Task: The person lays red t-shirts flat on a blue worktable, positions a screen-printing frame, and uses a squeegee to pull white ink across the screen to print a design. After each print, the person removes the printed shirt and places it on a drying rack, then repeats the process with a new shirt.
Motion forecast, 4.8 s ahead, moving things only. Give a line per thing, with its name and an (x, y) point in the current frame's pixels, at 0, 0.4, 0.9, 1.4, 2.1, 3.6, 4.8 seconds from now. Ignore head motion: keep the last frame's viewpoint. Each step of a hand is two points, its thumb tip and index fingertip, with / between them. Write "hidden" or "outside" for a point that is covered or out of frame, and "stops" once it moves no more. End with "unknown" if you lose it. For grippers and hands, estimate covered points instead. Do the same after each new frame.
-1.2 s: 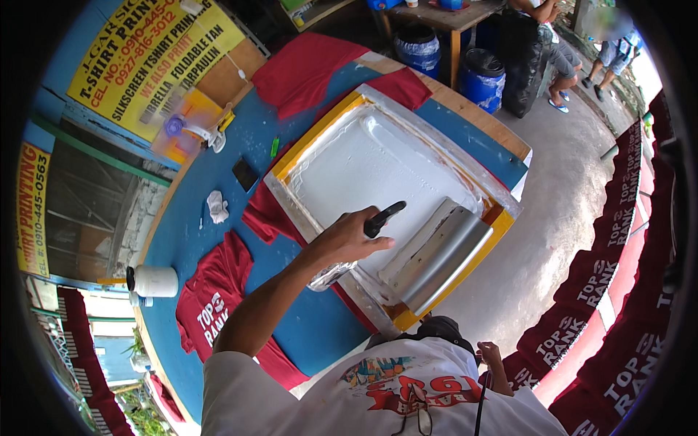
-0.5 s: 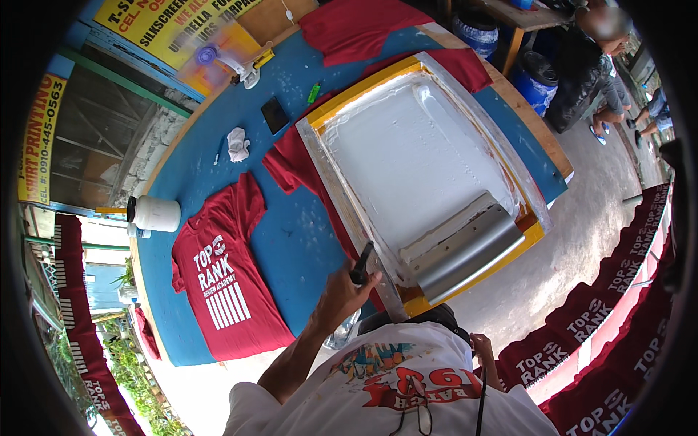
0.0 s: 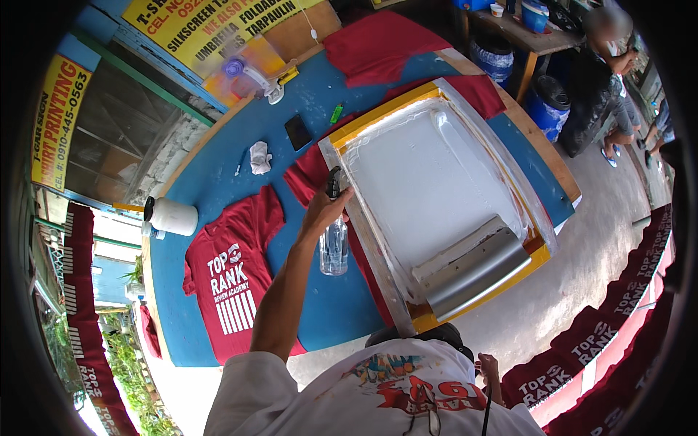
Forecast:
clear spray bottle with black nozzle: (334, 234) (272, 198) (214, 187) (216, 183) (197, 196) hidden hidden
red t-shirt with white TOP RANK print: (233, 281) (233, 281) (233, 281) (233, 281) (233, 281) (244, 321) outside
left hand: (353, 187)/(344, 186) (262, 157)/(263, 161) (199, 164)/(196, 170) (213, 158)/(196, 167) (281, 367)/(292, 369) (284, 373)/(285, 371) outside
right hand: (477, 355)/(479, 356) (474, 347)/(476, 348) (453, 329)/(458, 329) (440, 329)/(448, 328) (433, 346)/(438, 334) (225, 347)/(224, 342) unknown

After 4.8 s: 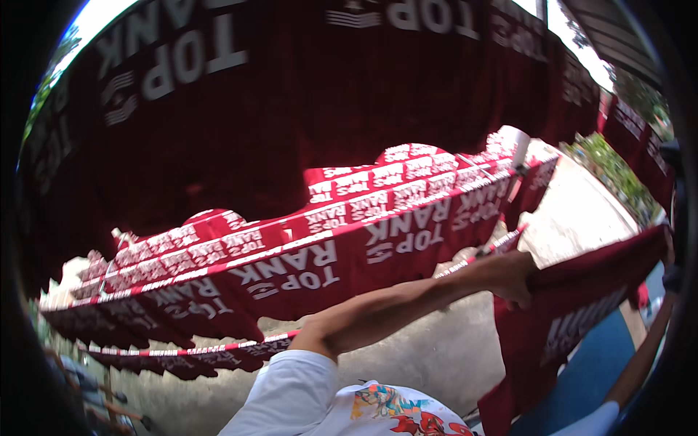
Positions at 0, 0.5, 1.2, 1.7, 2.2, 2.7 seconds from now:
red t-shirt with white TOP RANK print: (562, 322) (573, 250) (578, 233) (567, 206) (574, 192) (577, 172)
left hand: (523, 302)/(524, 293) (524, 200)/(521, 189) (539, 212)/(539, 201) (543, 185)/(543, 183) (546, 180)/(540, 179) (532, 154)/(526, 152)

